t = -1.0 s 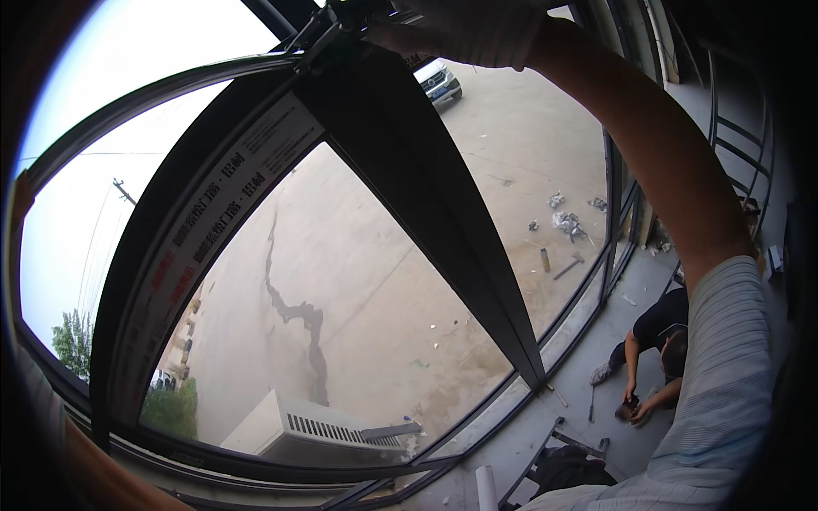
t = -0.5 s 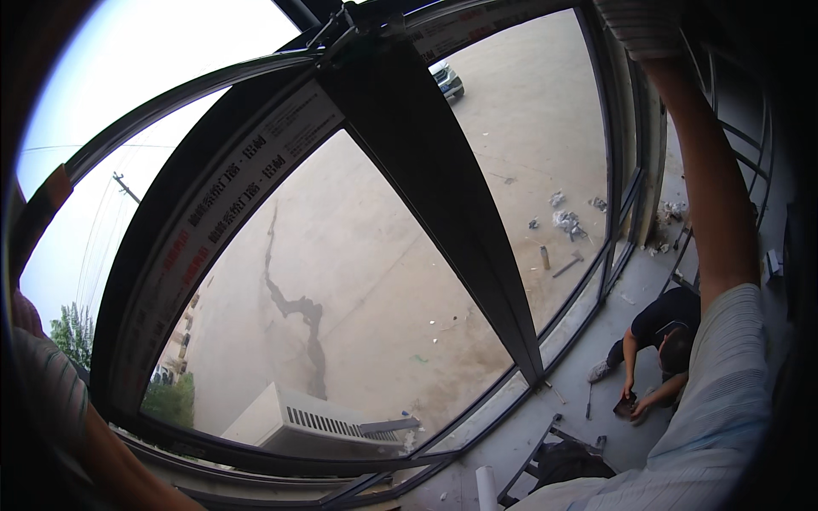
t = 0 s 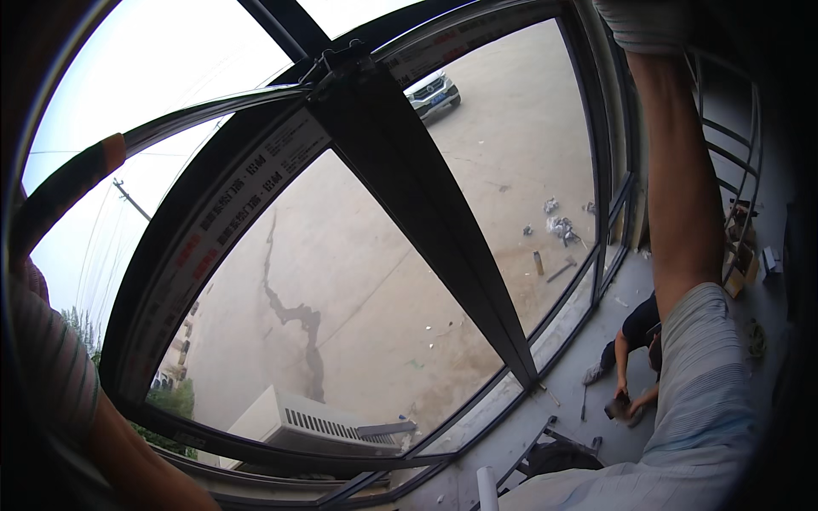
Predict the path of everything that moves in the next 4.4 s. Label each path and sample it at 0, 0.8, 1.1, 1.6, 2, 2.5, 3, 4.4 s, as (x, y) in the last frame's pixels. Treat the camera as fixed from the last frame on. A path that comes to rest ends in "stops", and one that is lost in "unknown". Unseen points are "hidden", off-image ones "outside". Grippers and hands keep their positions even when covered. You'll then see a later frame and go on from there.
long-handled rivet gun with green and orange grips: (337, 66) (307, 26) (342, 67) (347, 33) (289, 40) (465, 317) (422, 482) (412, 459)

